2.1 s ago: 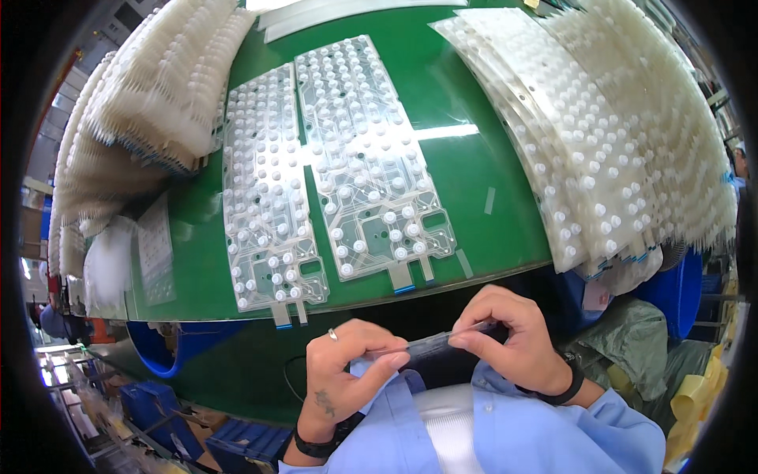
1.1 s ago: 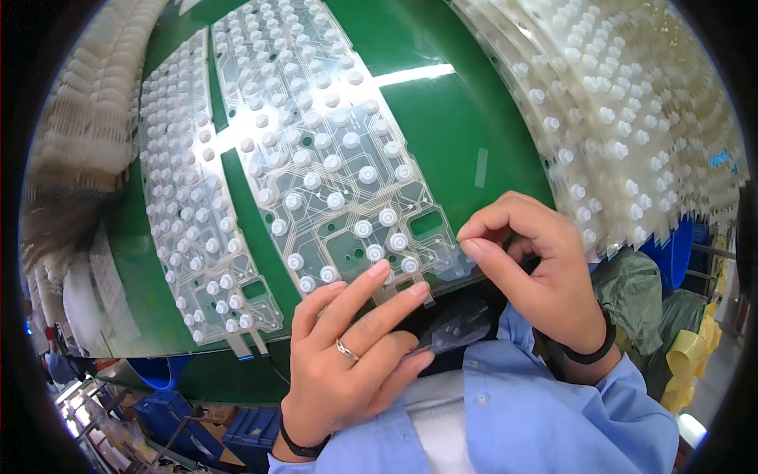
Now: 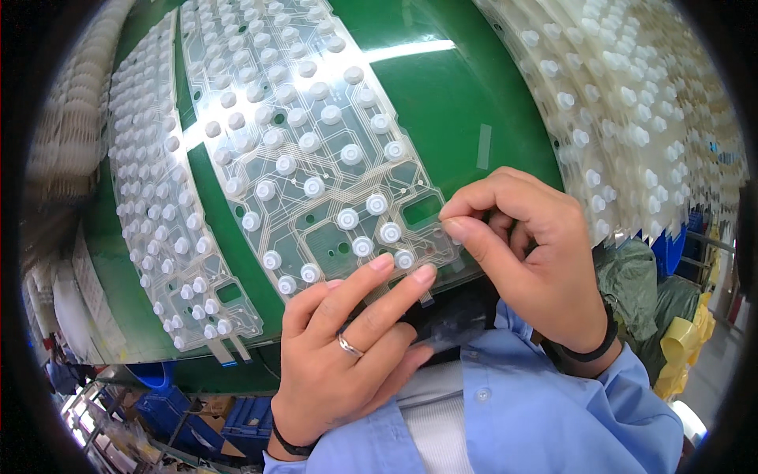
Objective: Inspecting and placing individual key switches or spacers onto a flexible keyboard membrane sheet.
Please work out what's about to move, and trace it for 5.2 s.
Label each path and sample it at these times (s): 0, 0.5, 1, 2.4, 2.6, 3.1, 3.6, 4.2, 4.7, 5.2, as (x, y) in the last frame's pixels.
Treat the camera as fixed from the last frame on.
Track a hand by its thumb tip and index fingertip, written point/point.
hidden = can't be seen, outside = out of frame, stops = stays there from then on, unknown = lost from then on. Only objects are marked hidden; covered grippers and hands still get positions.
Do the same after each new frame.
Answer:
clear sticker backing sheet: (450, 322) (449, 322) (417, 361) (413, 351) (415, 351) (415, 350) (419, 355) (383, 358) (377, 382) (394, 350)
keyboard membrane sheet: (298, 128) (298, 128) (298, 128) (313, 125) (315, 126) (314, 125) (317, 122) (359, 82) (373, 72) (373, 72)
keyboard membrane sheet: (156, 184) (156, 184) (156, 184) (156, 184) (156, 184) (156, 184) (156, 184) (199, 180) (213, 192) (213, 192)
left hand: (417, 351)/(395, 345) (417, 349)/(394, 345) (389, 376)/(363, 376) (399, 377)/(362, 375) (400, 377)/(364, 376) (398, 373)/(363, 380) (401, 377)/(365, 375) (333, 374)/(311, 372) (364, 383)/(339, 384) (364, 369)/(335, 376)
right hand: (460, 227)/(456, 220) (468, 243)/(466, 160) (474, 352)/(468, 323) (468, 204)/(462, 198) (470, 203)/(463, 197) (466, 204)/(460, 194) (473, 201)/(465, 162) (448, 262)/(431, 201) (407, 373)/(400, 366) (385, 279)/(378, 271)

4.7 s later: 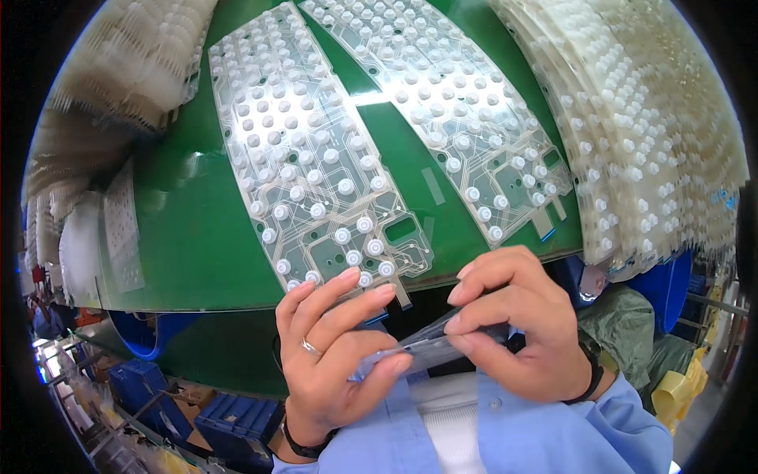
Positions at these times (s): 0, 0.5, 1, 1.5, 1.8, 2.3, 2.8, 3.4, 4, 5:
clear sticker backing sheet: (426, 346) (435, 329) (433, 326) (435, 327) (437, 328) (436, 332) (418, 349) (422, 320) (418, 337) (418, 334)
left hand: (407, 354)/(383, 353) (403, 347)/(376, 349) (404, 351)/(376, 349) (404, 353)/(376, 348) (405, 353)/(377, 349) (403, 351)/(376, 349) (395, 356)/(367, 358) (382, 321)/(355, 331) (390, 356)/(356, 354) (391, 356)/(355, 356)
right hand: (457, 335)/(459, 320) (447, 258)/(443, 250) (442, 249)/(440, 245) (444, 249)/(441, 244) (444, 249)/(441, 244) (440, 259)/(437, 243) (445, 341)/(442, 303) (466, 307)/(467, 297) (431, 227)/(430, 223) (430, 230)/(429, 226)

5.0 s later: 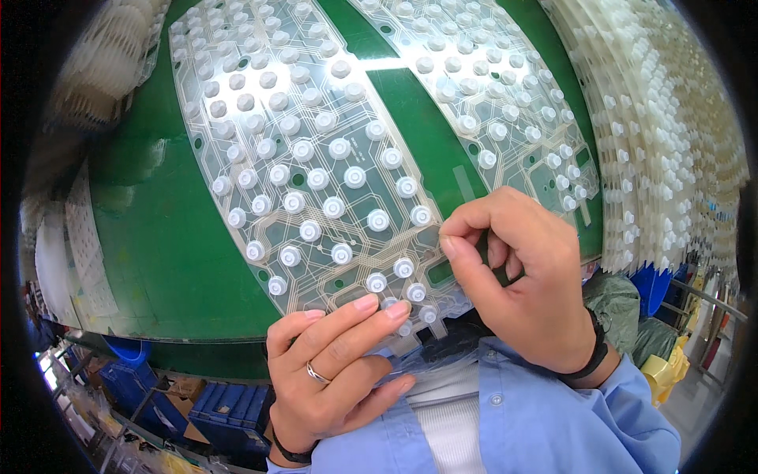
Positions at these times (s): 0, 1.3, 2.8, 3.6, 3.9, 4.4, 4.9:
clear sticker backing sheet: (436, 352) (447, 397) (333, 321) (345, 322) (333, 329) (403, 391) (340, 403)
keyboard membrane sheet: (486, 73) (324, 106) hidden hidden hidden hidden hidden
keyboard membrane sheet: (306, 156) (297, 123) hidden hidden hidden hidden hidden
keyboard membrane sheet: hidden hidden hidden hidden hidden (221, 100) (196, 97)
keyboard membrane sheet: hidden hidden hidden hidden hidden outside (307, 101)
keyboard membrane sheet: hidden hidden hidden hidden hidden outside (413, 24)
left hand: (408, 377)/(368, 380) (413, 376)/(395, 366) (268, 301)/(258, 297) (279, 299)/(265, 300) (282, 302)/(272, 302) (353, 361)/(330, 351) (284, 391)/(272, 375)
right hand: (456, 240)/(458, 237) (438, 354)/(405, 340) unknown

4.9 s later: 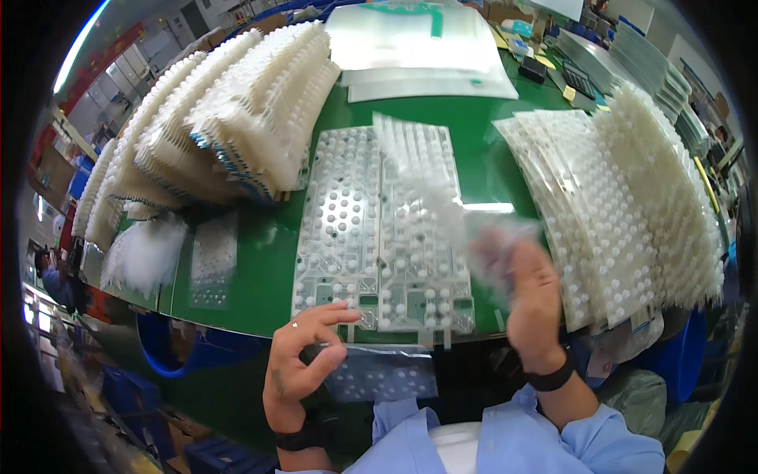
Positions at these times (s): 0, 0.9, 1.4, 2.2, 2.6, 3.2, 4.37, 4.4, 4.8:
clear sticker backing sheet: (381, 374) (466, 380) (499, 386) (495, 377) (497, 375) (498, 375) (481, 375) (480, 377) (484, 388)
keyboard membrane sheet: (441, 199) (466, 248) stops
left hand: (355, 355)/(349, 352) (459, 388)/(444, 374) (490, 393)/(467, 379) (485, 387)/(463, 374) (486, 388)/(461, 374) (487, 388)/(463, 373) (486, 381)/(475, 359) (484, 385)/(474, 362) (480, 390)/(472, 382)
right hand: (509, 262)/(486, 246) (472, 375)/(469, 355) (529, 360)/(534, 352) (521, 320)/(521, 317) (521, 321)/(519, 316) (521, 321)/(519, 315) (498, 396)/(495, 371) (499, 394)/(497, 370) (494, 384)/(500, 366)

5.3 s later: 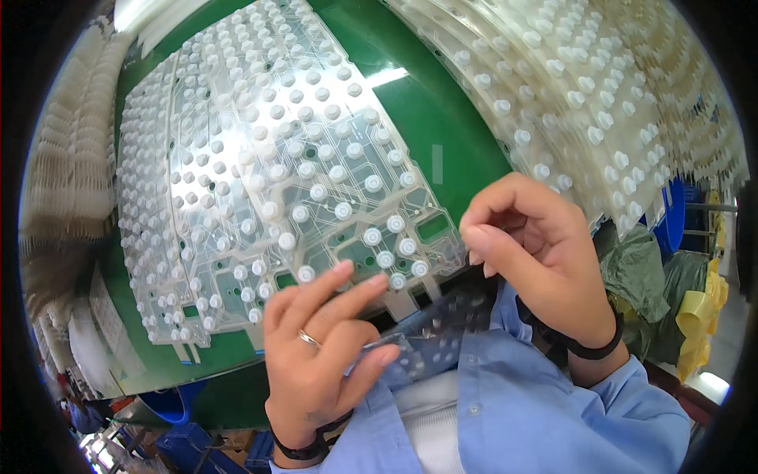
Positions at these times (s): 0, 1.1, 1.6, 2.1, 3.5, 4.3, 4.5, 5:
clear sticker backing sheet: (436, 334) (421, 343) (423, 342) (443, 386) (360, 390) (422, 388) (414, 370) (408, 341)
keyboard membrane sheet: (326, 142) (320, 147) (319, 147) (344, 161) hidden hidden hidden hidden
left hand: (399, 350)/(362, 348) (396, 363)/(362, 367) (394, 362)/(363, 362) (408, 398)/(379, 389) (316, 416)/(302, 413) (406, 399)/(376, 394) (396, 388)/(366, 386) (384, 359)/(343, 363)
right hand: (470, 241)/(472, 231) (447, 227)/(450, 221) (452, 226)/(458, 185) (455, 296)/(452, 279) (402, 369)/(353, 334) (442, 378)/(440, 367) (449, 362)/(438, 333) (466, 274)/(460, 264)

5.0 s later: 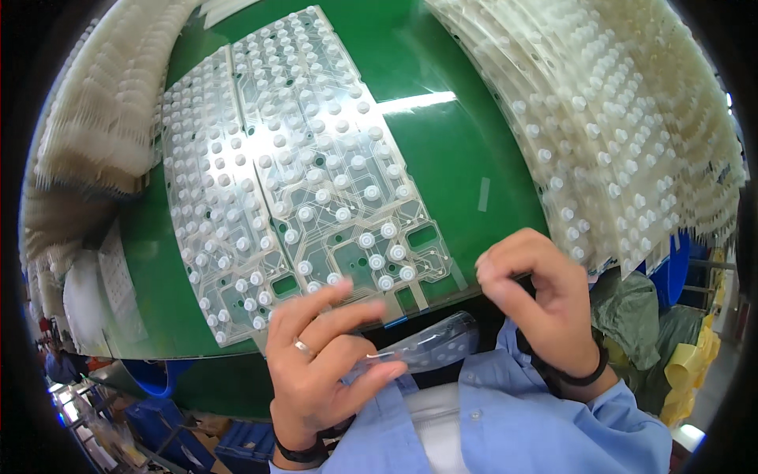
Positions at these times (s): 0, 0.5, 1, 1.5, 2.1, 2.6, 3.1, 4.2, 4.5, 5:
clear sticker backing sheet: (426, 346) (425, 351) (426, 350) (428, 351) (428, 353) (420, 374) (468, 346) (456, 337) stops
keyboard membrane sheet: (326, 152) (337, 166) (338, 167) (338, 167) (343, 178) stops
left hand: (402, 360)/(365, 358) (410, 378)/(365, 371) (412, 379)/(366, 373) (411, 378)/(367, 374) (406, 373)/(365, 372) (402, 376)/(367, 384) (444, 372)/(407, 374) (436, 365)/(404, 365) stops
right hand: (489, 291)/(485, 282) (455, 233)/(454, 230) (454, 234)/(451, 230) (454, 234)/(452, 231) (458, 261)/(463, 229) (463, 373)/(465, 345) (487, 280)/(483, 273) (472, 270)/(461, 258) (477, 272)/(462, 257) (468, 270)/(462, 257)

